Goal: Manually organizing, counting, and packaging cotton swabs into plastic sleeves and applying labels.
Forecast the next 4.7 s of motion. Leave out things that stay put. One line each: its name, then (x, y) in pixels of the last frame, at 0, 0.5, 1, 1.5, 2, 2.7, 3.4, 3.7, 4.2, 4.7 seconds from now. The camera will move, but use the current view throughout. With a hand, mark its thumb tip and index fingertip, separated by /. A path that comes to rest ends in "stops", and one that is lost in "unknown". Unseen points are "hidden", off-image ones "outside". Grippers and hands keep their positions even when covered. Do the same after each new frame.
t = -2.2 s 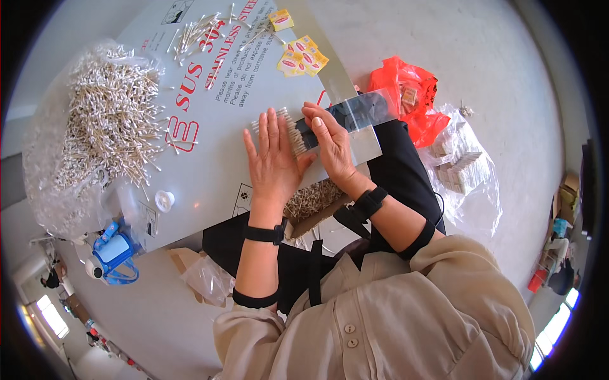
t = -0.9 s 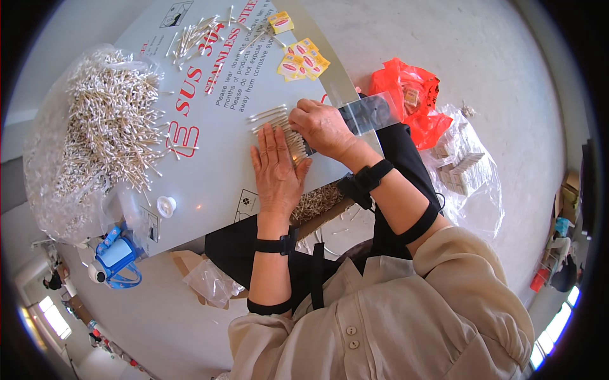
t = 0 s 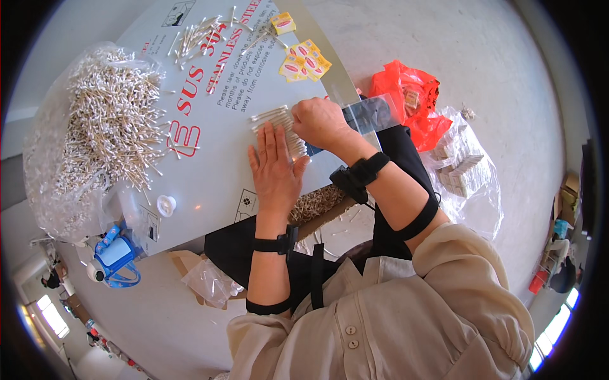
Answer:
left hand: (302, 156)/(277, 128) (281, 144)/(269, 115) (291, 176)/(256, 143) (281, 171)/(248, 140) (254, 151)/(236, 131) (237, 137)/(221, 119) (300, 168)/(261, 144) (259, 139)/(238, 122) (243, 121)/(232, 105) (264, 187)/(257, 177)
right hand: (301, 122)/(302, 123) (307, 138)/(305, 132) (306, 142)/(308, 139) (319, 162)/(324, 159) (299, 134)/(300, 108) (299, 105)/(292, 92) (317, 132)/(307, 115) (303, 122)/(298, 103) (290, 106)/(286, 90) (366, 358)/(355, 345)

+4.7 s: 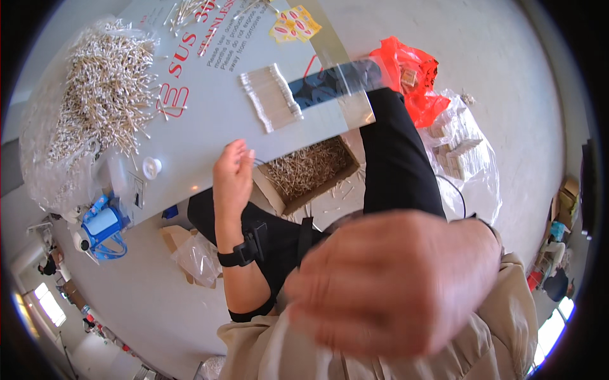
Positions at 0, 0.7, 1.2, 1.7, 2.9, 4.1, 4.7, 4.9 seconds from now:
left hand: (246, 148)/(240, 140) (263, 145)/(258, 141) (279, 131)/(250, 103) (286, 132)/(255, 103) (297, 136)/(262, 108) stops
right hand: (343, 329)/(328, 309) (323, 223)/(319, 214) (312, 117)/(313, 107) (306, 117)/(306, 110) (300, 116)/(299, 104) (298, 107)/(293, 94) (297, 107)/(295, 99) (293, 101)/(289, 93)

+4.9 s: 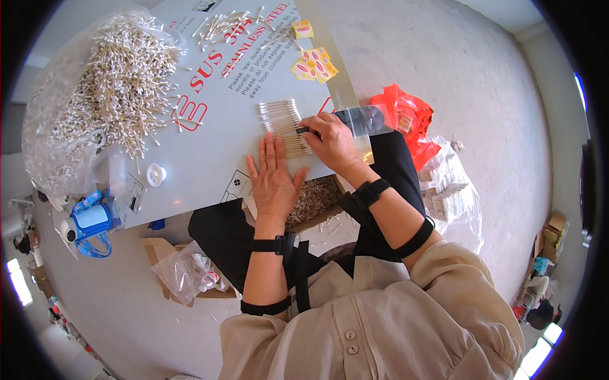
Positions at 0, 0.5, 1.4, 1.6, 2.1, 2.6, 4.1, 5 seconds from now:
larger bunch of cotton swabs: (289, 142) (290, 142) (292, 143) (294, 144) (294, 145) (305, 135) (322, 128) (332, 123)
left hand: (304, 168)/(277, 138) (305, 169)/(277, 137) (303, 166)/(284, 132) (304, 166)/(284, 132) (302, 164)/(283, 131) (316, 160)/(296, 127) (333, 152)/(311, 119) (345, 143)/(320, 112)
right hand: (306, 135)/(304, 127) (304, 135)/(301, 126) (293, 121)/(296, 118) (291, 114)/(294, 113) (307, 156)/(296, 135) (322, 149)/(309, 130) (338, 123)/(338, 122) (347, 125)/(350, 122)

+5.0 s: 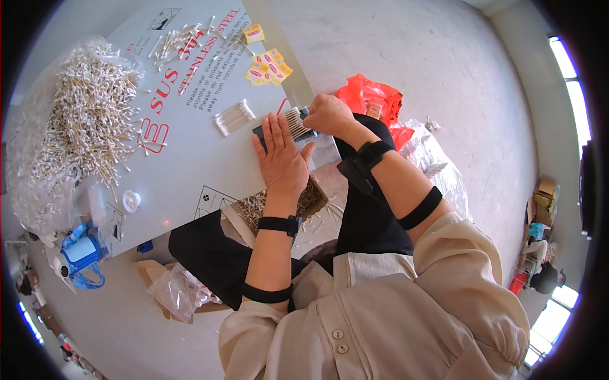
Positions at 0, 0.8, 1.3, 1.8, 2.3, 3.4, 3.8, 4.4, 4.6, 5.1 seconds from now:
left hand: (310, 142)/(280, 115) (312, 148)/(285, 120) (315, 148)/(289, 118) (304, 136)/(275, 110) (279, 120)/(259, 103) (314, 148)/(283, 117) (314, 157)/(281, 126) (310, 154)/(276, 128) (311, 153)/(276, 127) unknown
right hand: (310, 123)/(313, 120) (304, 125)/(310, 120) (307, 120)/(314, 116) (337, 99)/(340, 99) (321, 109)/(317, 113) (317, 116)/(317, 120) (315, 119)/(317, 122) (315, 117)/(321, 131) (316, 116)/(320, 130) (324, 112)/(322, 125)

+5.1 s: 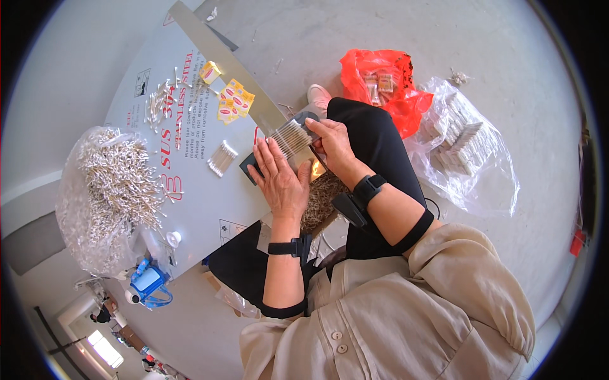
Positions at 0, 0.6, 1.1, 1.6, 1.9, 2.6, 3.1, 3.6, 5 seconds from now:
right hand: (307, 119)/(309, 133) (306, 121)/(312, 134) (303, 124)/(316, 136) (306, 122)/(321, 135) (307, 122)/(319, 135) (303, 115)/(316, 129) (302, 117)/(306, 128) (299, 119)/(299, 125) (306, 127)/(318, 136)

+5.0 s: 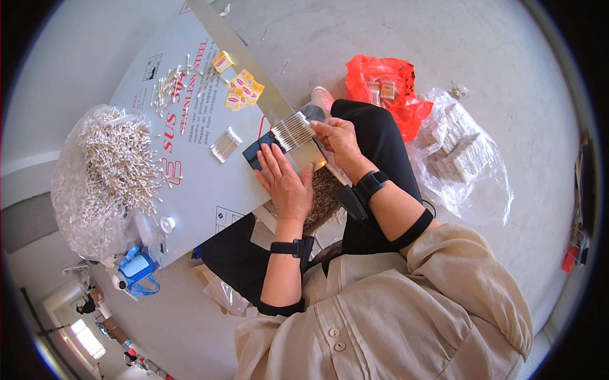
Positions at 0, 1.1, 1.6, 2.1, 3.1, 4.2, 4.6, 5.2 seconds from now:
smaller bunch of cotton swabs: (226, 144) (226, 144) (226, 144) (226, 144) (226, 144) (234, 145) (248, 160) (236, 167)
single cotton swab: hidden hidden (125, 243) (148, 201) (204, 198) (204, 198) (204, 198) hidden
right hand: (311, 122)/(321, 131) (272, 250)/(276, 243) (221, 379)/(196, 367) (259, 223)/(259, 218) (265, 203)/(268, 201) (263, 206)/(267, 202) (270, 177)/(263, 153) (265, 173)/(251, 146)

